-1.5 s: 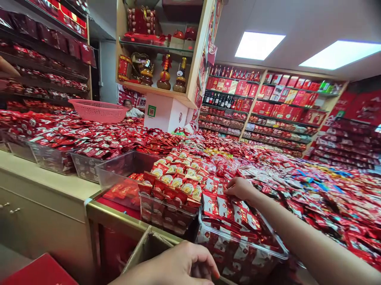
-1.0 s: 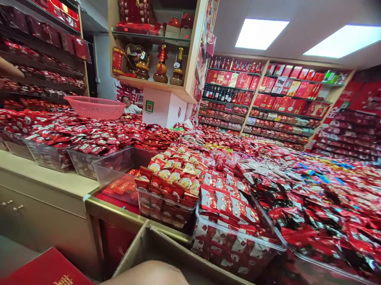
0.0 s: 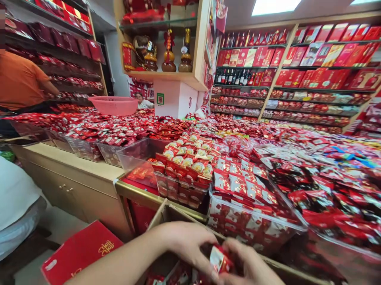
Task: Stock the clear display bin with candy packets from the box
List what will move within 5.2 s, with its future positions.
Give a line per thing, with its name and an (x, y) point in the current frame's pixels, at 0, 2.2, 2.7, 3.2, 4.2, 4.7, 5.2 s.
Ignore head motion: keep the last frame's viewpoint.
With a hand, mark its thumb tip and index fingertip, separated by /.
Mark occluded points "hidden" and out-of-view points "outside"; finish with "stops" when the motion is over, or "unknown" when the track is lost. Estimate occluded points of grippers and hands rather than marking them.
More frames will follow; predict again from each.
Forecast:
red and white candy packet: (220, 260) (272, 191) (270, 192) hidden hidden hidden hidden
red and white candy packet: hidden hidden hidden hidden (236, 262) (241, 249) (250, 227)
left hand: outside/(221, 267) (276, 190)/(271, 182) (271, 190)/(266, 184) (283, 233)/(293, 236) (240, 271)/(248, 248) (241, 269)/(250, 234) (248, 240)/(243, 205)

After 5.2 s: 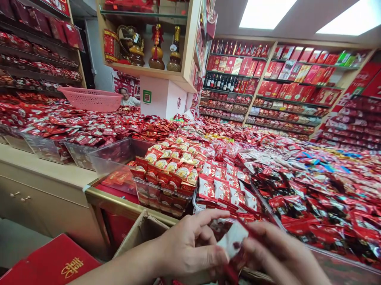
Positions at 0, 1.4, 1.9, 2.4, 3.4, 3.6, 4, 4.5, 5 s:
red and white candy packet: hidden hidden hidden outside (224, 261) (241, 236) (219, 150) (209, 156) hidden
left hand: (231, 260)/(227, 215) (216, 270)/(227, 266) (212, 262)/(223, 257) (214, 243)/(224, 242) (229, 258)/(232, 241) (213, 214)/(229, 228) (219, 241)/(221, 249) (213, 257)/(221, 249) (214, 257)/(222, 249)
right hand: (244, 240)/(237, 239) (219, 150)/(218, 150) unknown

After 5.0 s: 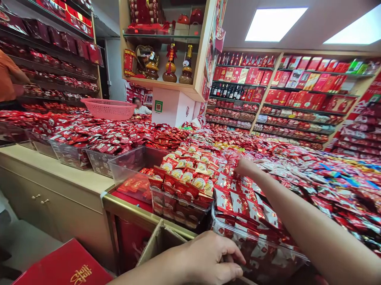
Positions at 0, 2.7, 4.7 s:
left hand: (240, 275)/(247, 267) outside/(266, 281) (248, 276)/(284, 284)
right hand: (234, 168)/(236, 169) outside (330, 243)/(323, 228)

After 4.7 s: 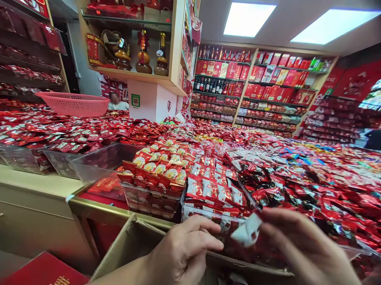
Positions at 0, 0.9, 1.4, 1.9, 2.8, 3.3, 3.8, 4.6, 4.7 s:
red and white candy packet: (245, 235) (232, 176) hidden hidden hidden hidden hidden hidden hidden
red and white candy packet: hidden hidden hidden hidden (239, 162) (238, 163) (238, 176) (242, 181) (239, 183)
left hand: (202, 251)/(227, 251) (203, 260)/(222, 269) (202, 259)/(221, 269) (202, 246)/(221, 248) (244, 225)/(234, 206) (234, 188)/(237, 189) (233, 193)/(242, 176) (243, 197)/(251, 173) (245, 197)/(249, 171)
right hand: (267, 211)/(266, 200) (246, 182)/(238, 183) unknown

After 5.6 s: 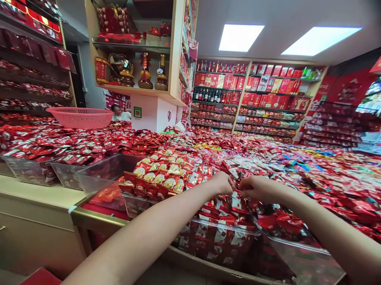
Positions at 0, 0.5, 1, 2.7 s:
left hand: (238, 192)/(234, 192) (225, 202)/(233, 192) (232, 199)/(228, 196) (203, 267)/(215, 266)
right hand: (243, 194)/(240, 194) (241, 205)/(236, 196) (241, 203)/(237, 200) outside

